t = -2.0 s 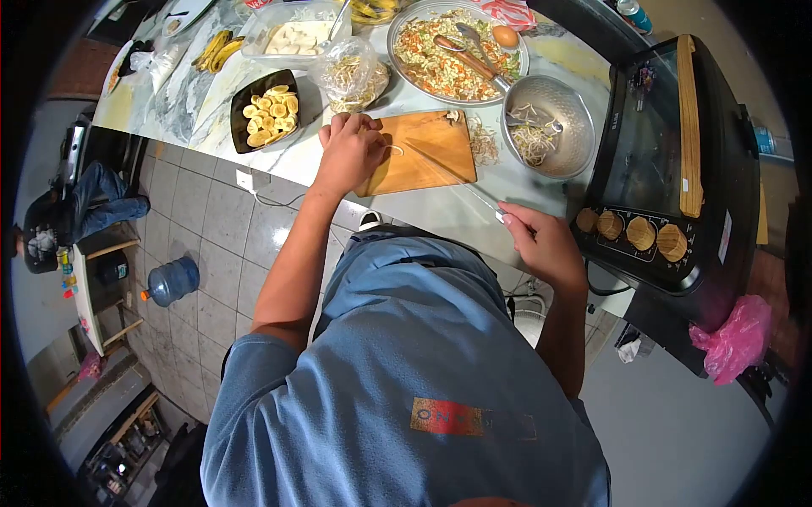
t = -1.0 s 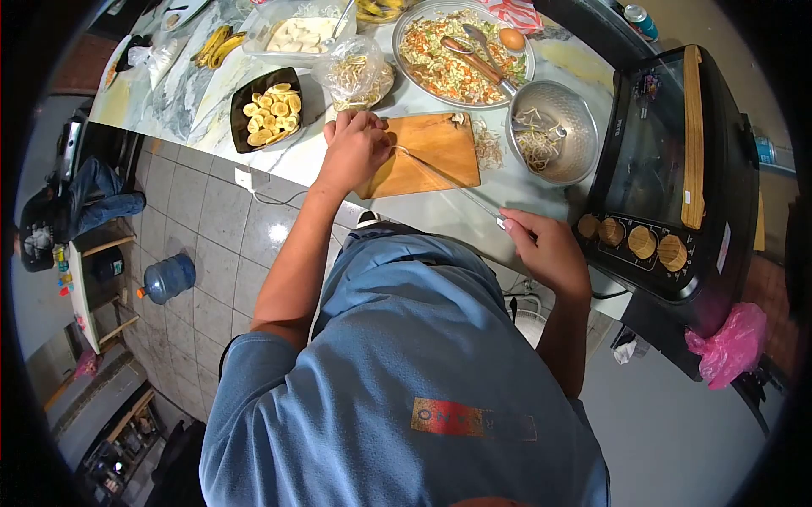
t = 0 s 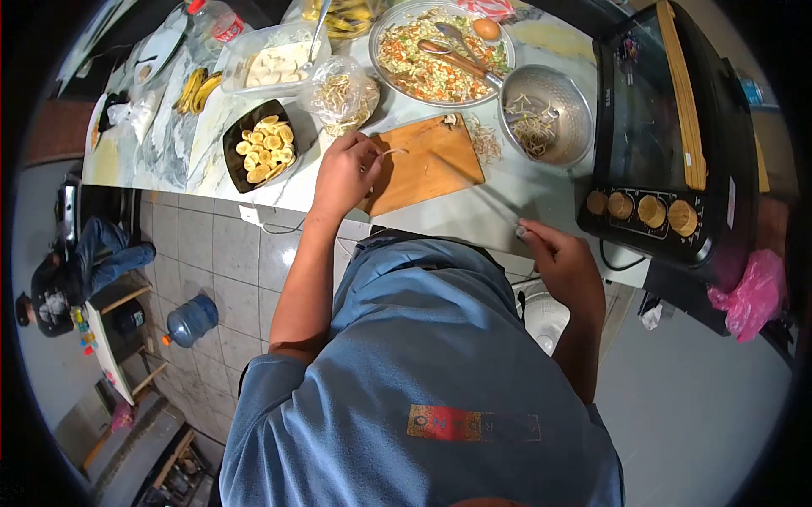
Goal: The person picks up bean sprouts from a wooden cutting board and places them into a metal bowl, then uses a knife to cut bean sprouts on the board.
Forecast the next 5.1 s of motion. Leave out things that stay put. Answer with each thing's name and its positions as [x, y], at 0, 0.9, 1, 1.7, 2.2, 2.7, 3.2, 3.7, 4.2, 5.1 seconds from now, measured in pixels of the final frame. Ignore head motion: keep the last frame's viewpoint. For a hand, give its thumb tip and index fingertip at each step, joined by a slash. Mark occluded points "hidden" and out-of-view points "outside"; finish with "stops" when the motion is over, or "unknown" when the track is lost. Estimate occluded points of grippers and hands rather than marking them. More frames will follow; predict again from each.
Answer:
long kitchen knife: [490, 202] [535, 220] [535, 223] [487, 191] [449, 174] [453, 174] [462, 179] [478, 184] [492, 189] [489, 195]
bean sprout: [395, 151] [517, 115] [536, 116] hidden hidden hidden hidden hidden hidden hidden
left hand: [378, 161]/[375, 155] [500, 117]/[498, 110] [521, 117]/[522, 106] [370, 163]/[366, 157] [350, 169]/[347, 164] [350, 160]/[351, 153] [357, 148]/[359, 142] [398, 153]/[400, 146] [420, 165]/[416, 159] [381, 137]/[381, 131]
right hand: [525, 236]/[524, 225] [557, 262]/[557, 254] [556, 262]/[557, 256] [518, 232]/[527, 236] [470, 218]/[489, 224] [470, 218]/[491, 225] [479, 220]/[496, 230] [492, 229]/[508, 240] [501, 235]/[512, 245] [500, 242]/[514, 252]

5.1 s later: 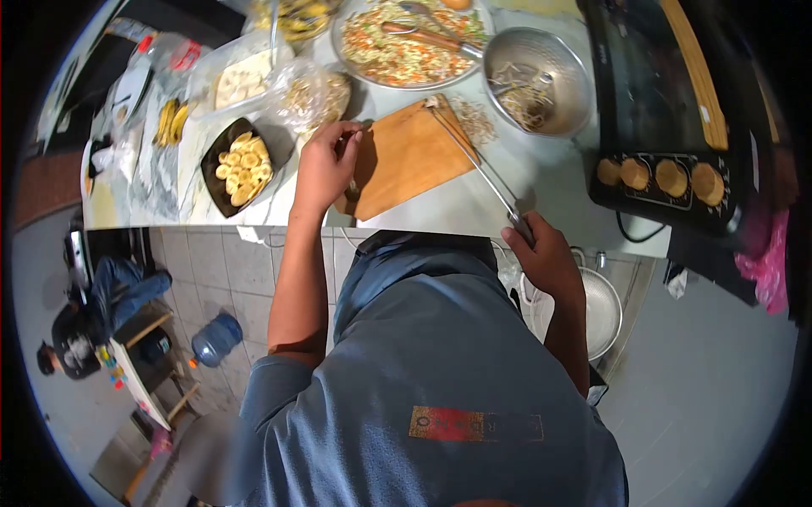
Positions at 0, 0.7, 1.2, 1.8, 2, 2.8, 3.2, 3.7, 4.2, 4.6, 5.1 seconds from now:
long kitchen knife: [486, 179] [454, 175] [467, 179] [466, 188] [459, 194] [462, 187] [521, 181] [528, 204] [474, 182] [444, 172] [449, 178]
bean sprout: hidden [338, 169] [381, 148] [391, 156] [390, 155] [388, 154] [423, 131] [522, 87] hidden hidden hidden
left hand: [357, 135]/[356, 128] [325, 173]/[321, 165] [373, 159]/[373, 147] [388, 157]/[385, 148] [388, 157]/[386, 153] [385, 156]/[384, 150] [414, 135]/[412, 126] [510, 88]/[507, 80] [364, 134]/[360, 127] [334, 176]/[329, 166] [339, 159]/[333, 156]
right hand: [505, 230]/[522, 238] [482, 221]/[508, 225] [492, 224]/[512, 235] [500, 227]/[508, 246] [497, 230]/[505, 243] [495, 218]/[514, 242] [548, 223]/[552, 247] [551, 243]/[552, 264] [507, 214]/[519, 233] [483, 203]/[498, 218] [486, 208]/[499, 224]

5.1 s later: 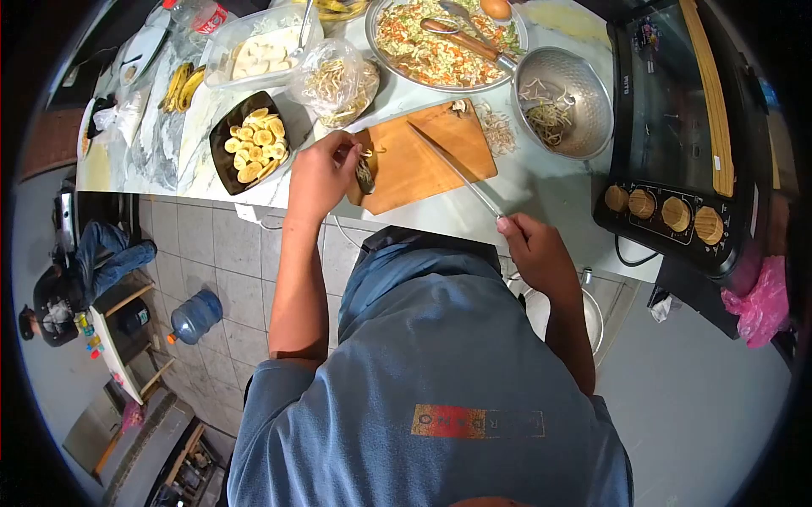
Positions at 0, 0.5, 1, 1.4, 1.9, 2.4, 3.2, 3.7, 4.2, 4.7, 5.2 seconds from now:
long kitchen knife: [468, 184] [493, 192] [477, 201] [476, 200] [475, 200] [475, 191] [516, 197] [511, 220] [516, 219] [473, 192] [463, 188]
bean sprout: [369, 152] [419, 150] [419, 150] [419, 152] [419, 151] [420, 150] [420, 153] [525, 101] hidden hidden hidden
left hand: [360, 149]/[354, 145] [416, 141]/[416, 131] [415, 145]/[406, 143] [416, 146]/[405, 143] [414, 144]/[407, 142] [414, 146]/[407, 143] [413, 145]/[411, 139] [518, 106]/[521, 97] [523, 96]/[520, 85] [380, 125]/[374, 121] [350, 169]/[346, 158]
right hand: [502, 219]/[509, 235] [521, 234]/[518, 248] [508, 241]/[507, 252] [508, 239]/[508, 249] [505, 238]/[507, 252] [499, 231]/[506, 251] [535, 240]/[531, 254] [534, 261]/[532, 271] [537, 262]/[535, 280] [509, 230]/[515, 243] [500, 222]/[508, 237]

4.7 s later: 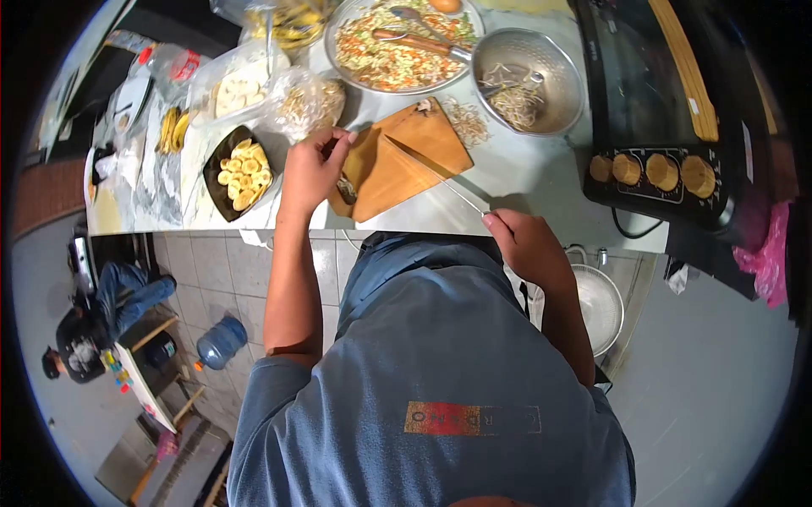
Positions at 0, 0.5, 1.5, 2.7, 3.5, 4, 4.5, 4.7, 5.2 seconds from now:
long kitchen knife: [448, 186] [437, 184] [469, 178] [441, 185] [475, 171] [490, 185] [511, 212] [502, 208] [437, 187]
bean sprout: hidden [339, 180] [382, 124] [375, 148] [375, 150] [400, 118] [517, 72] hidden hidden
left hand: [349, 138]/[344, 135] [331, 184]/[326, 174] [375, 139]/[372, 133] [372, 150]/[364, 152] [372, 152]/[365, 149] [393, 125]/[387, 125] [503, 74]/[500, 72] [477, 71]/[474, 68] [349, 157]/[352, 149]
right hand: [488, 218]/[499, 231] [476, 211]/[490, 225] [505, 215]/[508, 227] [475, 216]/[490, 231] [507, 211]/[517, 232] [521, 224]/[520, 233] [534, 256]/[528, 259] [529, 250]/[525, 253] [480, 222]/[488, 227]

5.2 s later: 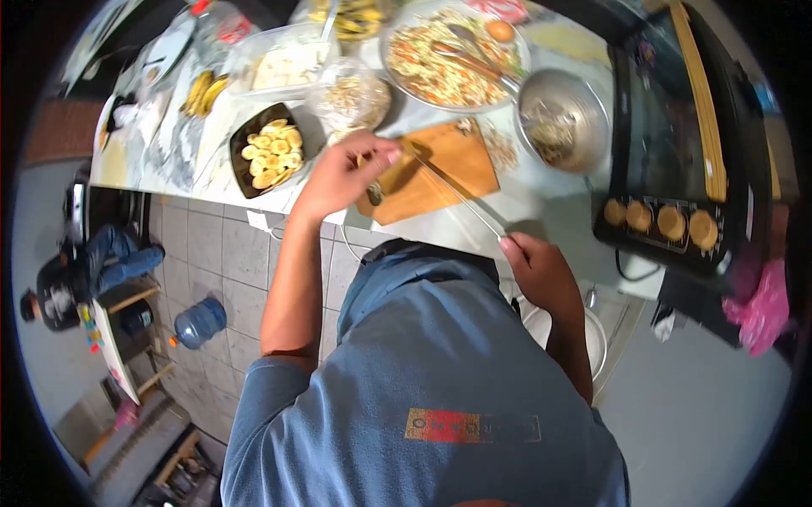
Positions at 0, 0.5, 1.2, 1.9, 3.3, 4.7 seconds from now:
long kitchen knife: [467, 204] [467, 204] [482, 197] [493, 199] [478, 207] [523, 208]
bean sprout: hidden hidden [376, 161] [419, 152] [428, 156] [435, 155]
left hand: [391, 158]/[395, 151] [368, 173]/[366, 163] [372, 164]/[369, 159] [414, 155]/[416, 152] [424, 158]/[414, 157] [426, 157]/[421, 156]
right hand: [503, 244]/[507, 250] [506, 240]/[511, 246] [515, 238]/[515, 240] [524, 240]/[523, 242] [507, 244]/[509, 251] [548, 247]/[544, 252]

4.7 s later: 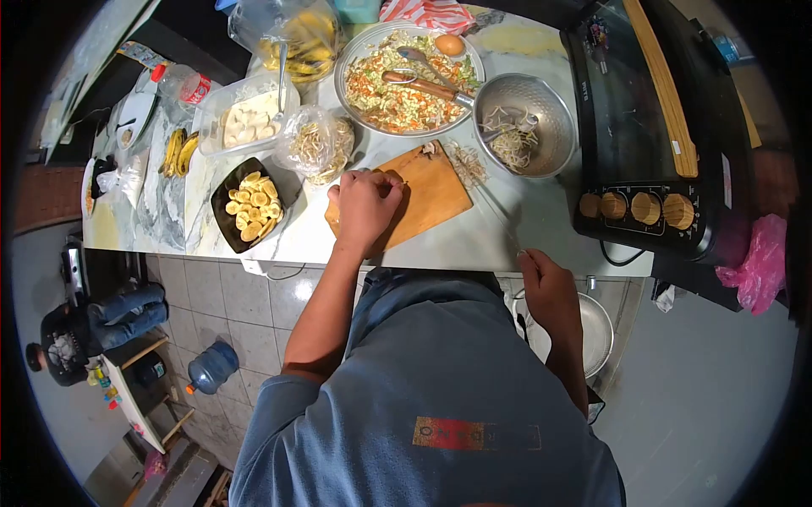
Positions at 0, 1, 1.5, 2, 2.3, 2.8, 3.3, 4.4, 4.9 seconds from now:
long kitchen knife: [496, 222] [515, 239] [491, 221] [483, 225] [487, 229] [475, 224] [462, 216] [485, 210] [523, 237]
bean sprout: hidden hidden [348, 179] [366, 190] [396, 188] [397, 190] [402, 187] [401, 186] [483, 138]
left hand: [396, 187]/[392, 187] [401, 159]/[396, 156] [336, 196]/[337, 182] [358, 197]/[353, 194] [388, 193]/[379, 193] [401, 198]/[383, 190] [397, 194]/[382, 197] [397, 191]/[382, 194] [477, 142]/[464, 140]
right hand: [524, 255]/[523, 259] [550, 266]/[546, 271] [532, 250]/[530, 252] [524, 258]/[519, 259] [523, 259]/[520, 261] [514, 253]/[513, 256] [496, 241]/[503, 249] [515, 245]/[516, 246] [555, 270]/[549, 267]

